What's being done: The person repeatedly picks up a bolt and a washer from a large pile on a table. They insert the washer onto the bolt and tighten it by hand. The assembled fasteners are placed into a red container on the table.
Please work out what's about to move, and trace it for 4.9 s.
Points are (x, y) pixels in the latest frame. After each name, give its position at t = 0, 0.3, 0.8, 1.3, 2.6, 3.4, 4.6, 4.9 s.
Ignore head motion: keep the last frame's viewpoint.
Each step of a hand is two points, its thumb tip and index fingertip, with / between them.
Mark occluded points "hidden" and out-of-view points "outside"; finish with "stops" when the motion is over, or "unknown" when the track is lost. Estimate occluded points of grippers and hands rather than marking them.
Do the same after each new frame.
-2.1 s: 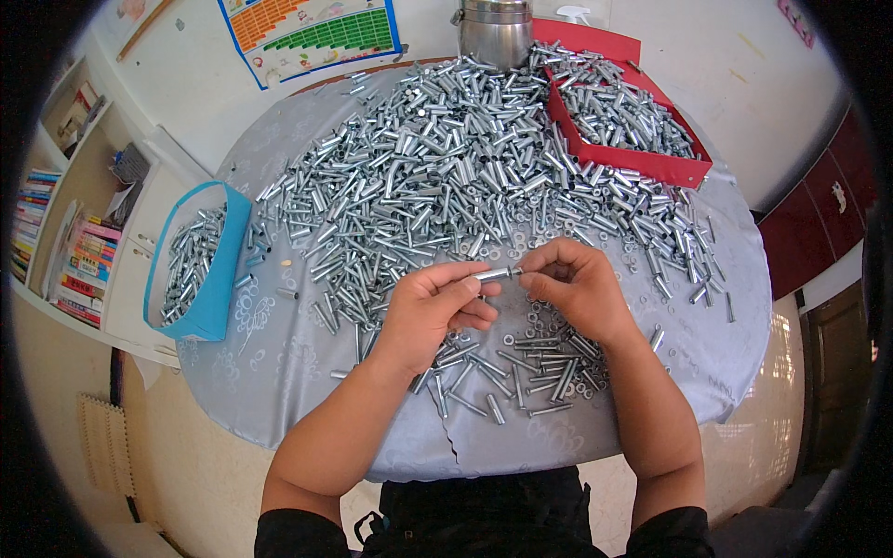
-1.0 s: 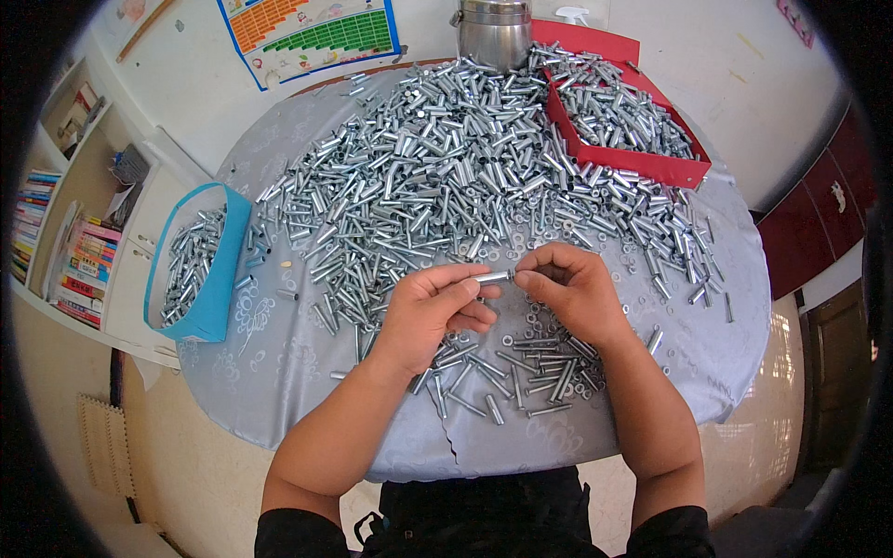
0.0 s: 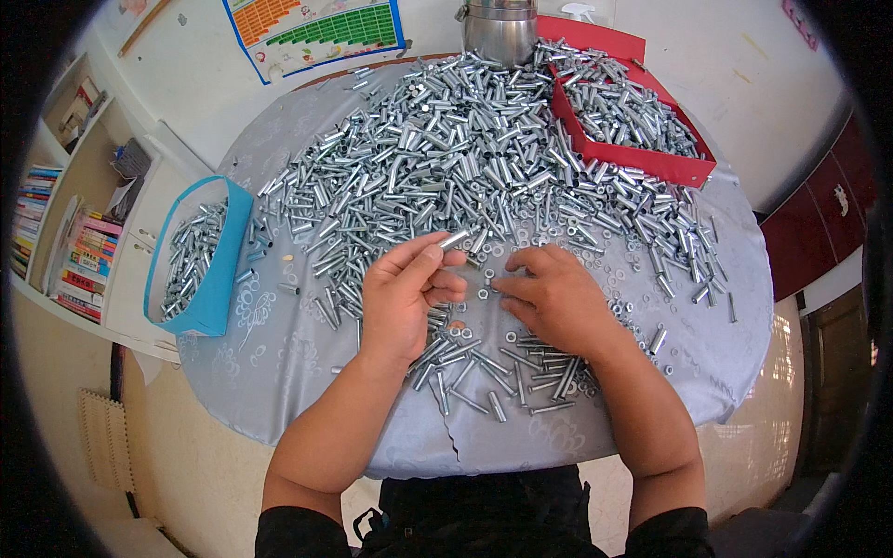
silver bolt with sleeve: (451, 241) (464, 247) (472, 253) (478, 258) (481, 259) (490, 268) (497, 278) (496, 273)
small hex nut: hidden hidden hidden (514, 289) (517, 315) (533, 257) (523, 278) (521, 270)
left hand: (431, 250)/(444, 236) (442, 256)/(456, 241) (452, 261)/(464, 248) (458, 264)/(471, 252) (460, 265)/(474, 254) (470, 272)/(484, 261) (479, 281)/(492, 267) (475, 277)/(490, 265)
right hand: (512, 304)/(502, 286) (512, 303)/(509, 272) (525, 284)/(526, 276) (523, 299)/(525, 283) (532, 327)/(526, 314) (535, 267)/(537, 256) (523, 278)/(524, 288) (523, 265)/(526, 272)

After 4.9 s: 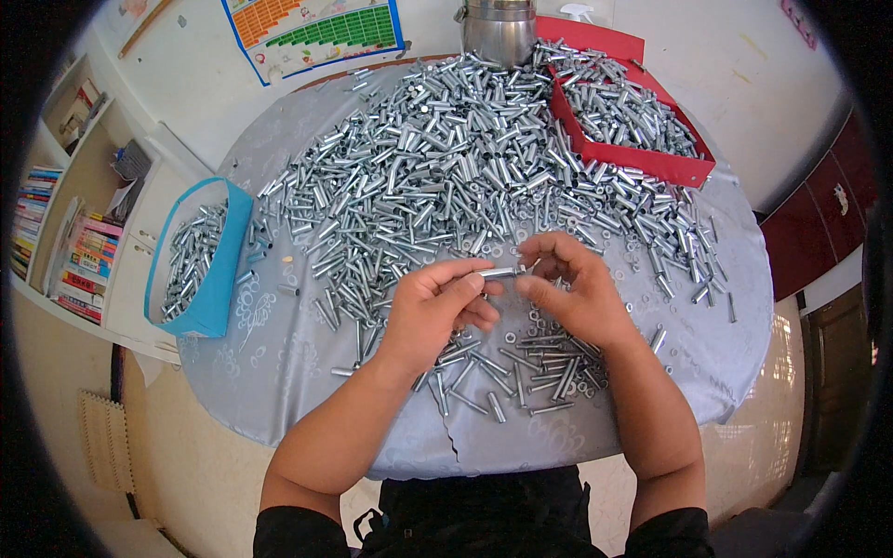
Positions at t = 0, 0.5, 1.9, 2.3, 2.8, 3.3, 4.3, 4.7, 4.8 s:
silver bolt with sleeve: (497, 273) (493, 281) (495, 277) (494, 277) (496, 276) (497, 279) (592, 124) hidden hidden
left hand: (476, 277)/(491, 266) (477, 282)/(492, 270) (475, 279)/(490, 268) (474, 279)/(490, 268) (477, 281)/(491, 270) (479, 282)/(494, 269) (452, 264)/(462, 252) (439, 257)/(448, 246) (429, 250)/(437, 240)
right hand: (524, 265)/(527, 273) (515, 287)/(521, 285) (522, 275)/(524, 283) (520, 285)/(525, 286) (522, 274)/(520, 282) (519, 282)/(523, 287) (630, 199)/(604, 177) (590, 213)/(569, 211) (586, 217)/(568, 219)

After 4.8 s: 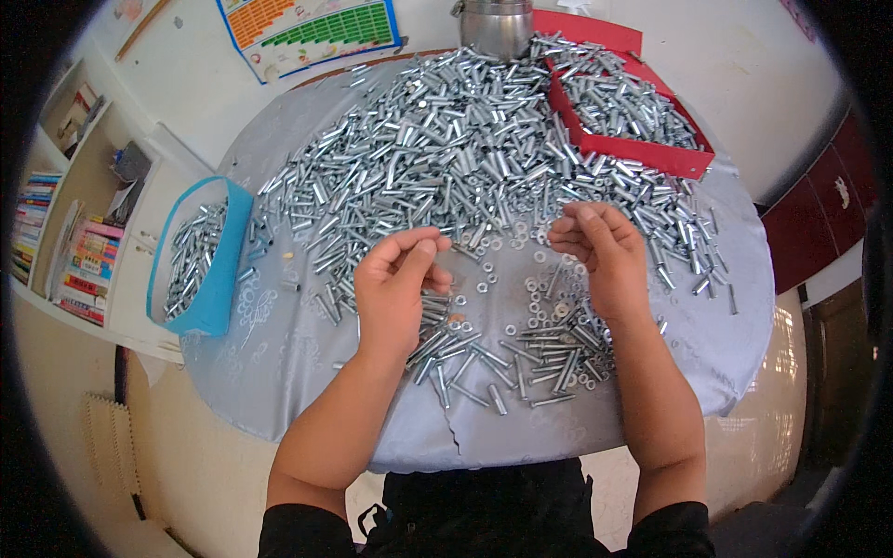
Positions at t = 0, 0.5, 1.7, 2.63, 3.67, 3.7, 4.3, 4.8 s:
thin silver bolt: hidden hidden (460, 258) (433, 230) (458, 277) (458, 275) (464, 258) (468, 255)
left hand: (429, 243)/(437, 233) (465, 278)/(473, 258) (465, 265)/(462, 254) (434, 240)/(437, 230) (455, 255)/(461, 241) (454, 253)/(460, 240) (443, 249)/(446, 234) (450, 255)/(454, 239)
right hand: (587, 209)/(568, 211) (572, 218)/(557, 224) (561, 229)/(556, 230) (518, 278)/(514, 259) (555, 243)/(556, 230) (554, 244)/(554, 231) (531, 270)/(530, 257) (527, 272)/(526, 259)

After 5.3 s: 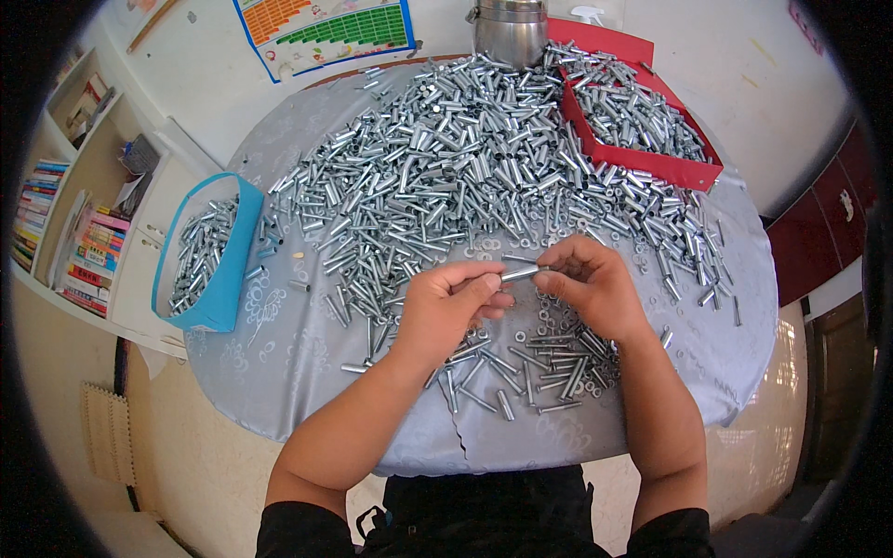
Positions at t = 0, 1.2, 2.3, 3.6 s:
thin silver bolt: (502, 278) (488, 262) hidden (492, 266)
silver metal sleeve: (520, 273) (499, 261) hidden (502, 265)
left hand: (492, 279)/(501, 268) (476, 266)/(483, 255) unknown
right hand: (540, 278)/(542, 267) (561, 287)/(560, 280) (568, 296)/(565, 289) (564, 296)/(569, 288)

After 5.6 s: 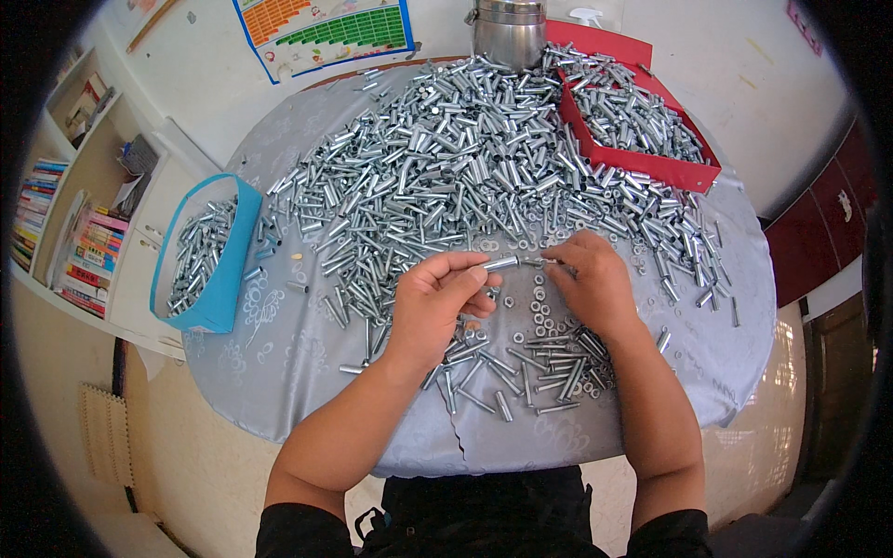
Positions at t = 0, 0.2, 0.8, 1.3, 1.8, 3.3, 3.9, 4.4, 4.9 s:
thin silver bolt: (491, 265) (491, 266) (498, 272) (502, 274) (473, 253) (502, 276) stops
silver metal sleeve: (502, 262) (503, 264) (509, 269) (513, 273) (482, 250) (513, 276) stops
flat metal washer: (518, 259) (518, 261) (524, 266) (528, 271) (498, 246) (530, 275) stops
small hex nut: (509, 301) (509, 301) (509, 301) (509, 301) (509, 301) (537, 274) stops
left hand: (477, 271)/(485, 260) (477, 272)/(486, 260) (485, 277)/(491, 265) (490, 281)/(497, 268) (460, 261)/(467, 250) (487, 280)/(495, 268) stops
right hand: (555, 269)/(553, 255) (550, 270)/(549, 258) (538, 276)/(541, 267) (540, 273)/(541, 268) (527, 298)/(526, 281) (538, 271)/(540, 286) (533, 273)/(534, 277) (534, 275)/(536, 281) (536, 280)/(539, 282)

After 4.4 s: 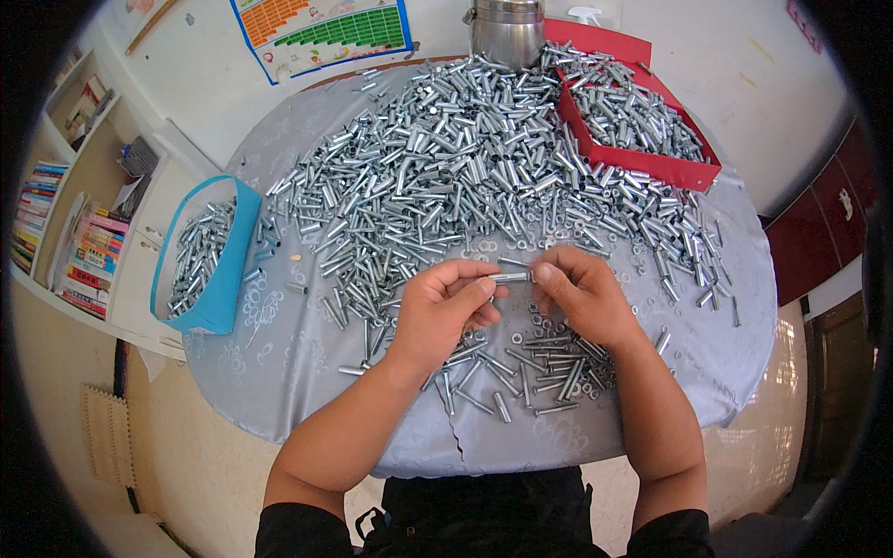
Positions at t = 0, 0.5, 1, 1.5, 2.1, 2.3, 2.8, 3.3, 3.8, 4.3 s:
left hand: (486, 283)/(495, 271) (487, 282)/(495, 270) (486, 283)/(495, 270) (485, 282)/(494, 270) (487, 283)/(495, 270) (488, 287)/(495, 271) (469, 271)/(471, 252) (445, 257)/(448, 242) (503, 298)/(507, 260) (502, 296)/(509, 270)
right hand: (533, 276)/(535, 282) (534, 281)/(537, 283) (536, 276)/(534, 280) (533, 279)/(532, 283) (535, 277)/(535, 279) (536, 275)/(535, 278) (538, 297)/(537, 301) (622, 208)/(600, 205) (639, 205)/(616, 212) (641, 203)/(618, 213)

